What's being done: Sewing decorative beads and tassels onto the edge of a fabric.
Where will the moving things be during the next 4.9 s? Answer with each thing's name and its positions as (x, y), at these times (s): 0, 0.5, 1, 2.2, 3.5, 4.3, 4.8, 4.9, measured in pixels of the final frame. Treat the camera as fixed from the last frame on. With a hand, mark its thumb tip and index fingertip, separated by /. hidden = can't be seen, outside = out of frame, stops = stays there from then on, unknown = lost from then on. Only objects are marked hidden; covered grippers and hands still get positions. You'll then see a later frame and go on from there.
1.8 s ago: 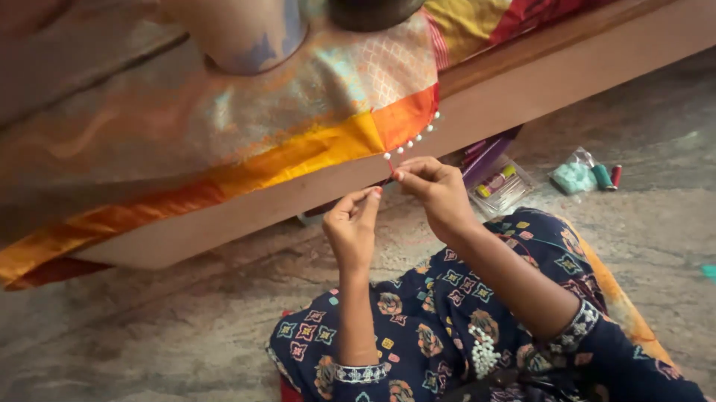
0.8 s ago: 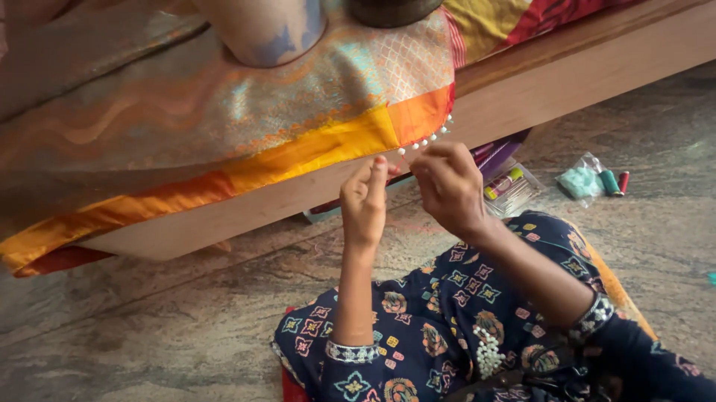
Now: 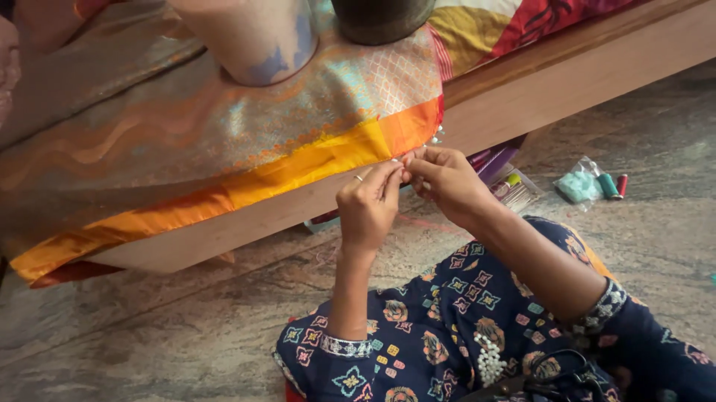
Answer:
large metal scissors with black handles: (517, 382) (517, 382) (517, 382) (479, 388) (497, 199) (489, 194) (493, 354) (488, 382)
red thread: (404, 168) (397, 174) (387, 183) (451, 177) (436, 201) (439, 198) (435, 223) (435, 223)
left hand: (397, 170)/(398, 162) (391, 170)/(393, 168) (378, 192)/(380, 195) (382, 164)/(383, 158) (383, 177)/(387, 176) (382, 182)/(384, 182) (383, 171)/(384, 169) (383, 170)/(385, 170)
right hand: (409, 161)/(406, 165) (403, 178)/(405, 169) (406, 177)/(399, 180) (544, 397)/(528, 385) (513, 249)/(531, 226) (510, 229)/(516, 207) (538, 391)/(540, 356) outside/(536, 374)

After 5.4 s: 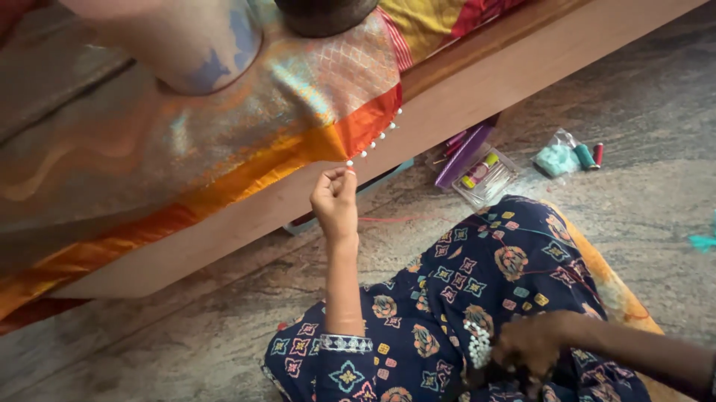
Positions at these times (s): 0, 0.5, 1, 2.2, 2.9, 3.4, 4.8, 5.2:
large metal scissors with black handles: (475, 377) (495, 378) (488, 388) (488, 369) stops
needle with teal thread: hidden hidden hidden (486, 218) (556, 187) (488, 224) (406, 245) (399, 234)
left hand: (352, 172)/(351, 175) (369, 166)/(366, 163) (365, 169)/(364, 170) (468, 250)/(461, 225) (443, 265)/(441, 250) (459, 299)/(458, 294) (389, 245)/(391, 236) (389, 238)/(390, 228)
right hand: (537, 397)/(516, 371) (543, 385)/(525, 380) (542, 401)/(519, 383) (489, 251)/(485, 245) (565, 185)/(575, 183) (494, 229)/(493, 228) (412, 251)/(411, 248) (401, 240)/(401, 238)

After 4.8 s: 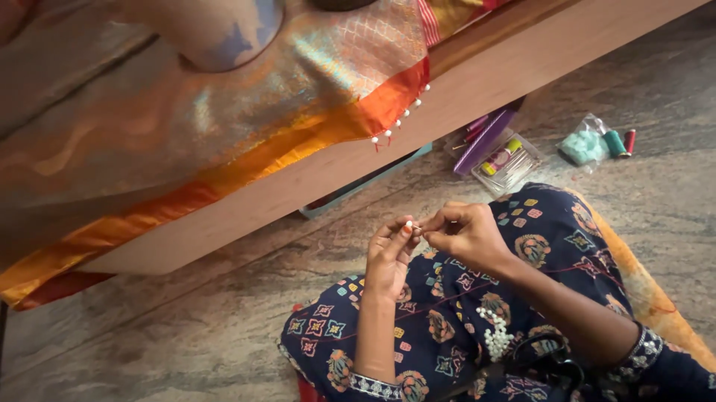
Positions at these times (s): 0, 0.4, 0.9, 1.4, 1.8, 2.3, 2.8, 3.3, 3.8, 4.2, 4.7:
needle with teal thread: (423, 229) (416, 217) (404, 195) (398, 168) (379, 154) (379, 155) (369, 156) (368, 157) (381, 163) (364, 158) (367, 161)
white pearl bead: (409, 224) (407, 216) (401, 195) (377, 163) hidden hidden hidden hidden (363, 165) stops
left hand: (405, 229)/(407, 219) (406, 221)/(407, 211) (405, 200)/(400, 194) (370, 152)/(371, 149) (365, 147)/(368, 144) (367, 148)/(370, 147) (356, 149)/(359, 155) (360, 153)/(365, 153) (342, 162)/(353, 150) (354, 154)/(358, 155) (352, 153)/(356, 155)
right hand: (430, 234)/(429, 232) (419, 223)/(418, 221) (410, 196)/(406, 190) (407, 154)/(405, 149) (383, 155)/(381, 149) (382, 156)/(383, 150) (377, 159)/(374, 153) (374, 159)/(378, 138) (382, 152)/(382, 144) (372, 154)/(368, 150) (374, 160)/(372, 156)

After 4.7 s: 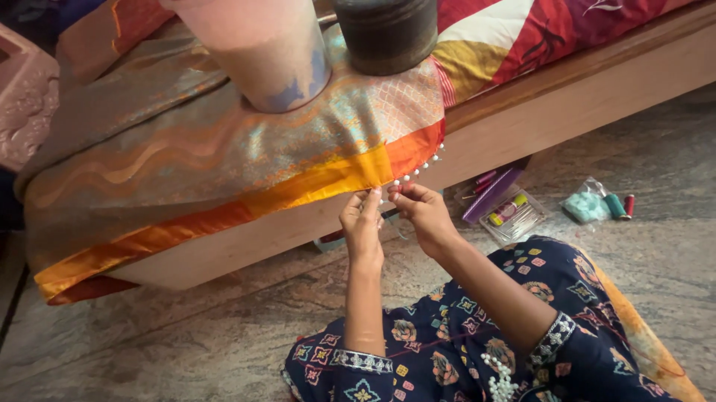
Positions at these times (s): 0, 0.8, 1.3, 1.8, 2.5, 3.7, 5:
needle with teal thread: (387, 197) (386, 197) (394, 208) (403, 176) (434, 190) (421, 210) (392, 195)
white pearl bead: (380, 202) hidden hidden (382, 178) (380, 181) (412, 208) (388, 189)
left hand: (375, 188)/(379, 190) (376, 190)/(380, 188) (378, 189)/(379, 187) (385, 200)/(388, 193) (379, 190)/(381, 183) (408, 214)/(411, 202) (383, 191)/(384, 189)
right hand: (394, 196)/(392, 193) (389, 194)/(387, 190) (398, 196)/(405, 190) (434, 166)/(434, 165) (497, 188)/(496, 188) (430, 214)/(426, 207) (397, 197)/(395, 193)

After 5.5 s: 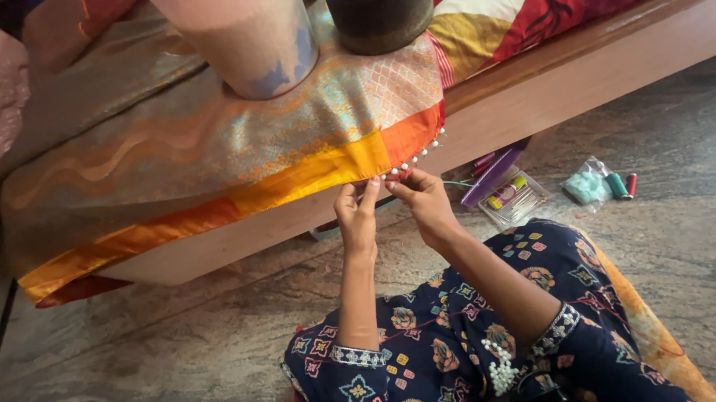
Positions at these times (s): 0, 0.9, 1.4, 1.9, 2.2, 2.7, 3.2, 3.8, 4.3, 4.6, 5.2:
needle with teal thread: (387, 182) (382, 184) (390, 184) (398, 176) (399, 195) (414, 198) (399, 182) (380, 191) (391, 189) (397, 215) (385, 196)
white pearl bead: (383, 178) (380, 178) (374, 179) (376, 176) (382, 181) (375, 169) (379, 185) (376, 209) (379, 191) (380, 181) (382, 177)
left hand: (373, 179)/(376, 178) (372, 178)/(376, 178) (367, 178)/(373, 173) (365, 179)/(371, 169) (382, 188)/(386, 182) (372, 178)/(375, 172) (378, 195)/(375, 194) (380, 218)/(374, 216) (389, 215)/(389, 212) (381, 188)/(381, 186) (379, 194)/(385, 198)
right hand: (390, 185)/(388, 179) (384, 186)/(382, 183) (396, 183)/(398, 172) (417, 160)/(417, 160) (422, 208)/(423, 210) (457, 225)/(460, 226) (423, 193)/(419, 188) (390, 192)/(381, 190) (405, 216)/(400, 210) (441, 281)/(440, 277) (387, 193)/(384, 190)

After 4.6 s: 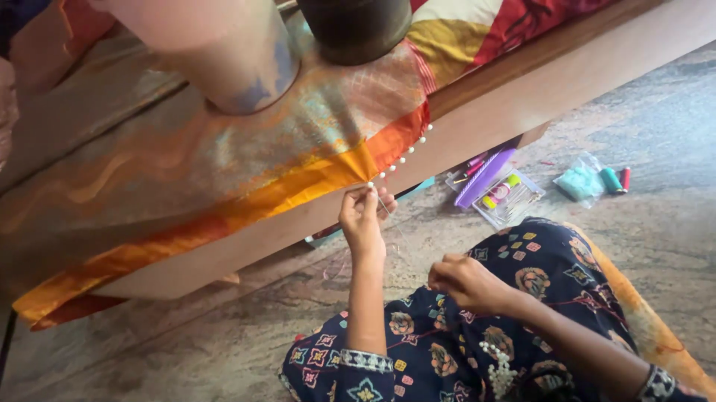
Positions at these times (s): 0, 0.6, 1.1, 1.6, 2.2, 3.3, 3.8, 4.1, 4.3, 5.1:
needle with teal thread: (389, 218) (377, 199) (377, 192) (370, 178) (365, 191) (369, 190) (380, 177) (376, 178) (373, 181) (368, 193)
left hand: (373, 192)/(372, 190) (371, 198)/(377, 201) (360, 188)/(370, 205) (365, 176)/(369, 185) (352, 194)/(352, 195) (360, 187)/(371, 192) (376, 185)/(374, 178) (373, 178)/(372, 177) (367, 179)/(371, 182) (359, 199)/(359, 202)
right hand: (436, 282)/(434, 278) (378, 196)/(376, 193) (390, 195)/(388, 188) (381, 187)/(378, 179) (378, 186)/(369, 187) (391, 204)/(377, 195) (385, 171)/(385, 172) (386, 172)/(384, 162) (380, 182)/(378, 174) (390, 183)/(386, 186)

